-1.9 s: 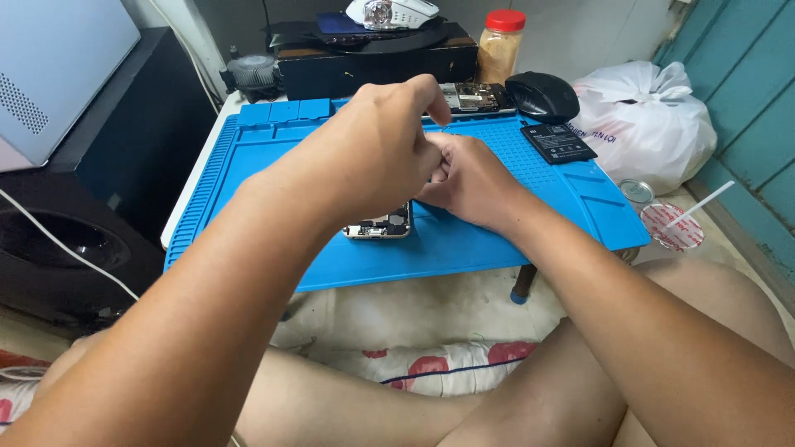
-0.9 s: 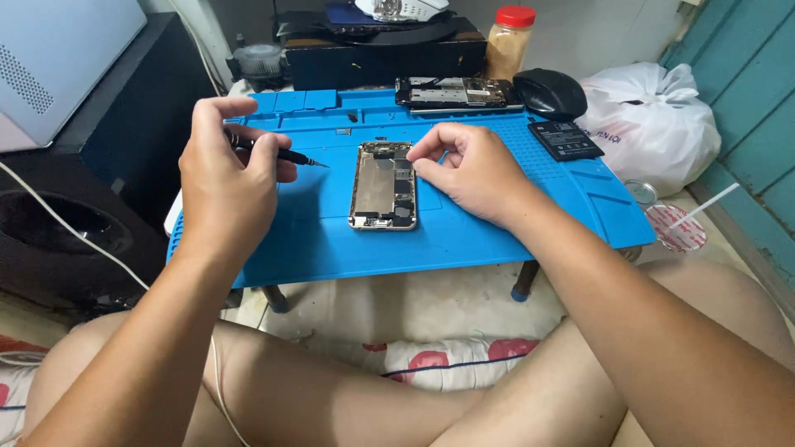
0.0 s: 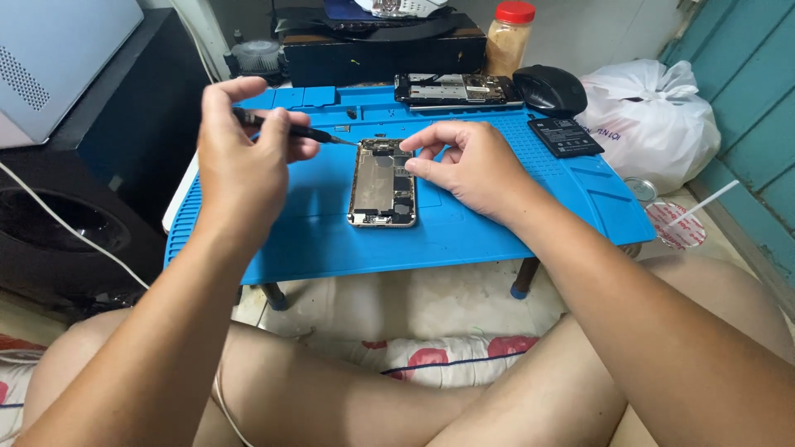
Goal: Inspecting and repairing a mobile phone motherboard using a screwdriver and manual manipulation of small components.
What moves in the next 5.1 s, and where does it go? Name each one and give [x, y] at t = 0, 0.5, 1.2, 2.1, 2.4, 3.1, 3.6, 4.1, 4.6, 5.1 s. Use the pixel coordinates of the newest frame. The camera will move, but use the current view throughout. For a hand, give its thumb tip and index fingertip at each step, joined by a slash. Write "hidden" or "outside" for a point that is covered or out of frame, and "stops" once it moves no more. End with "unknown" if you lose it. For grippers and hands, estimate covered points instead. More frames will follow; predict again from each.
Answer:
black precision screwdriver: [294, 129] [246, 115] [232, 112] [231, 123] [230, 122] [338, 123] [344, 131] [346, 131] [347, 131] [352, 128]
left hand: [277, 109]/[262, 88] [247, 100]/[213, 55] [213, 79]/[223, 95] [233, 110]/[217, 119] [233, 107]/[214, 118] [332, 108]/[323, 103] [343, 119]/[334, 113] [346, 120]/[335, 113] [348, 121]/[337, 113] [353, 122]/[341, 108]
right hand: [409, 164]/[401, 153] [419, 159]/[405, 151] [427, 161]/[411, 145] [419, 161]/[406, 152] [420, 162]/[405, 153] [405, 170]/[404, 152] [403, 177]/[404, 165] [405, 173]/[405, 167] stops

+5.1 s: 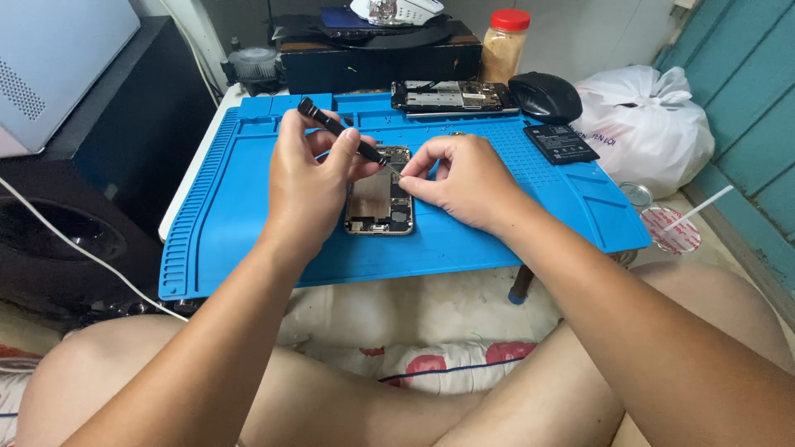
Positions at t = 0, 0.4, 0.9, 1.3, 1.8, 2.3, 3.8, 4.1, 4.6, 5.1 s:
black precision screwdriver: [348, 137] [321, 118] [344, 155] [348, 160] [350, 162] [357, 165] [371, 160] [340, 154] [237, 123] [237, 124]
left hand: [349, 130]/[337, 116] [333, 113]/[309, 101] [357, 160]/[325, 99] [360, 165]/[330, 104] [360, 167]/[335, 107] [366, 174]/[350, 108] [377, 151]/[375, 102] [338, 118]/[332, 70] [233, 119]/[238, 92] [233, 121]/[238, 95]
right hand: [406, 184]/[406, 176] [398, 188]/[389, 168] [398, 189]/[392, 177] [397, 189]/[393, 177] [397, 190]/[393, 177] [397, 189]/[393, 177] [397, 185]/[396, 182] [399, 184]/[396, 184] [401, 169]/[409, 176] [519, 115]/[545, 61]

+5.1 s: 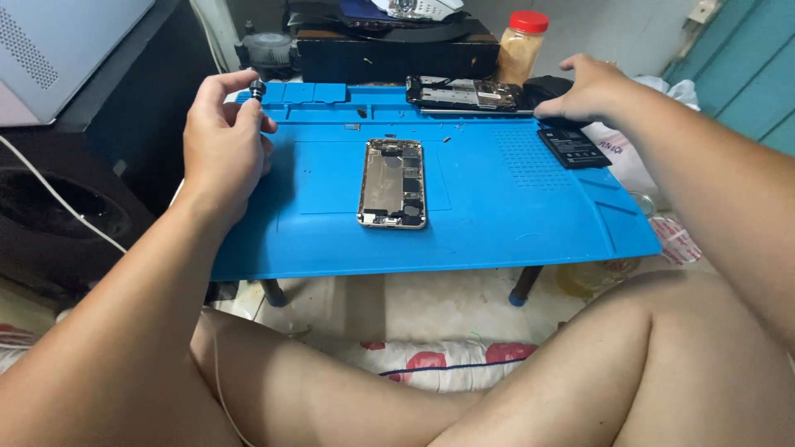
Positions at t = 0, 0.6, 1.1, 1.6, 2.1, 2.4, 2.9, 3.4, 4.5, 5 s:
black precision screwdriver: [256, 104] [263, 104] [262, 104] [263, 104] [264, 104] [264, 105] [266, 106] [265, 104] [249, 94] [335, 109]
opened gold phone with exposed motherboard: [393, 184] [393, 184] [393, 184] [393, 184] [393, 184] [393, 184] [393, 184] [393, 184] [400, 168] [402, 164]
black computer mouse: [549, 94] [641, 31] [601, 47] [590, 46] [595, 48] [572, 63] [532, 82] [529, 91] [545, 94] [545, 94]
left hand: [252, 101]/[258, 75] [259, 102]/[266, 80] [259, 102]/[265, 78] [260, 103]/[266, 80] [262, 102]/[268, 81] [261, 102]/[267, 80] [264, 104]/[271, 82] [261, 102]/[267, 79] [266, 98]/[273, 89] [342, 123]/[341, 117]
right hand: [534, 115]/[563, 63] outside [614, 37]/[574, 11] [603, 44]/[589, 2] [613, 12]/[596, 12] [574, 49]/[574, 15] [508, 93]/[529, 38] [514, 74]/[546, 38] [409, 194]/[418, 151] [409, 200]/[409, 138]

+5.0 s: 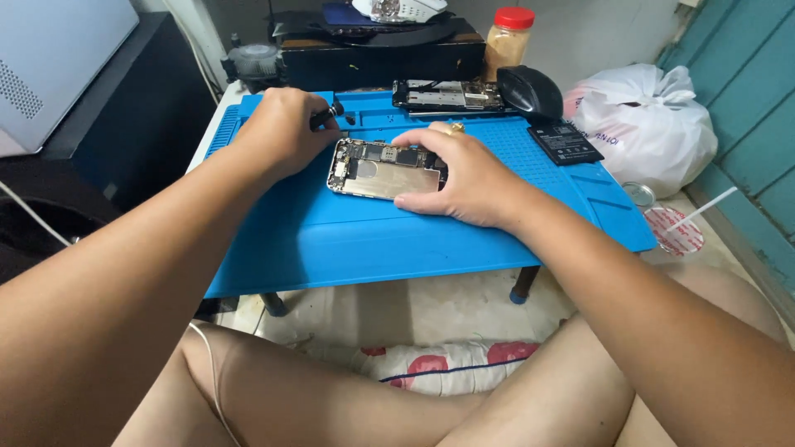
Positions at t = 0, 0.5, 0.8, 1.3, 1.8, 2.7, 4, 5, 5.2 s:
black precision screwdriver: [322, 118] [328, 115] [331, 118] [290, 82] [347, 92] [297, 113] [220, 138] stops
left hand: [330, 131]/[329, 125] [338, 128]/[322, 132] [337, 142]/[318, 142] [340, 97]/[337, 90] [387, 113]/[387, 110] [326, 102]/[343, 109] [212, 93]/[237, 120] [225, 102]/[235, 113] [227, 101]/[234, 112]
right hand: [397, 207]/[395, 145] [400, 195]/[392, 134] [411, 183]/[399, 132] [416, 162]/[415, 134] [415, 162]/[418, 134] [416, 162]/[415, 135] [406, 180]/[390, 148] [384, 204]/[396, 139] [388, 203]/[397, 148]

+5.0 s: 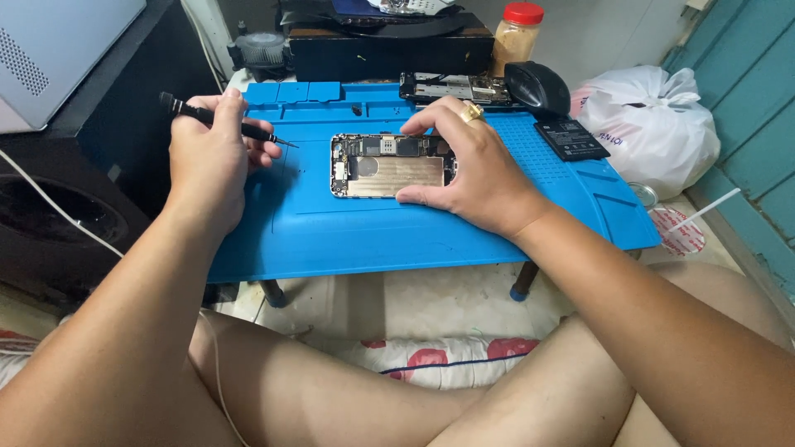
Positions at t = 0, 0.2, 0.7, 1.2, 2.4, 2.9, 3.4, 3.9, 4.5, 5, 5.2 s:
black precision screwdriver: [229, 123] [229, 124] [225, 114] [250, 122] [289, 126] [291, 127] [279, 108] [301, 114] [312, 117] [328, 124] [330, 127]
left hand: [234, 87]/[243, 99] [236, 86]/[242, 99] [243, 103]/[218, 93] [267, 115]/[254, 101] [305, 117]/[291, 107] [312, 125]/[298, 111] [290, 102]/[266, 90] [318, 118]/[277, 46] [328, 127]/[301, 54] [349, 96]/[329, 93] [358, 102]/[341, 98]
right hand: [392, 195]/[405, 129] [395, 194]/[406, 139] [400, 190]/[402, 144] [384, 176]/[381, 152] [348, 166]/[351, 166] [348, 170]/[352, 166] [333, 196]/[340, 165] [336, 191]/[344, 181] stops

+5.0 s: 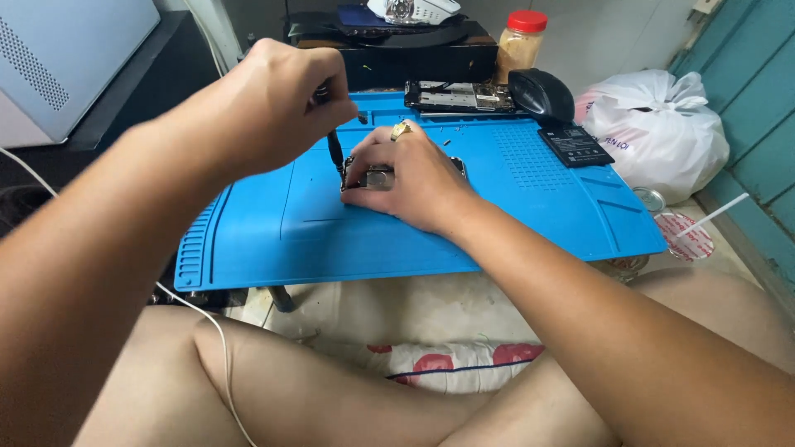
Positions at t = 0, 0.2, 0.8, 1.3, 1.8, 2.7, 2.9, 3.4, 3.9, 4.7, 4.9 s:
black precision screwdriver: [332, 134] [334, 137] [336, 139] [338, 143] [251, 100] [251, 131] [257, 133] [275, 129] [290, 135] stops
left hand: [352, 107]/[333, 105] [361, 113]/[345, 109] [333, 106]/[362, 112] [337, 106]/[374, 111] [253, 75]/[240, 43] [260, 118]/[259, 118] [268, 121]/[266, 119] [286, 119]/[284, 114] [304, 132]/[295, 122] stops
right hand: [343, 198]/[349, 191] [343, 198]/[349, 188] [343, 197]/[351, 187] [342, 197]/[349, 192] [342, 196]/[348, 191] [379, 156]/[364, 157] [396, 142]/[374, 141] [356, 173]/[354, 156] [353, 174]/[355, 164] [356, 173]/[356, 162] [358, 169]/[357, 164]

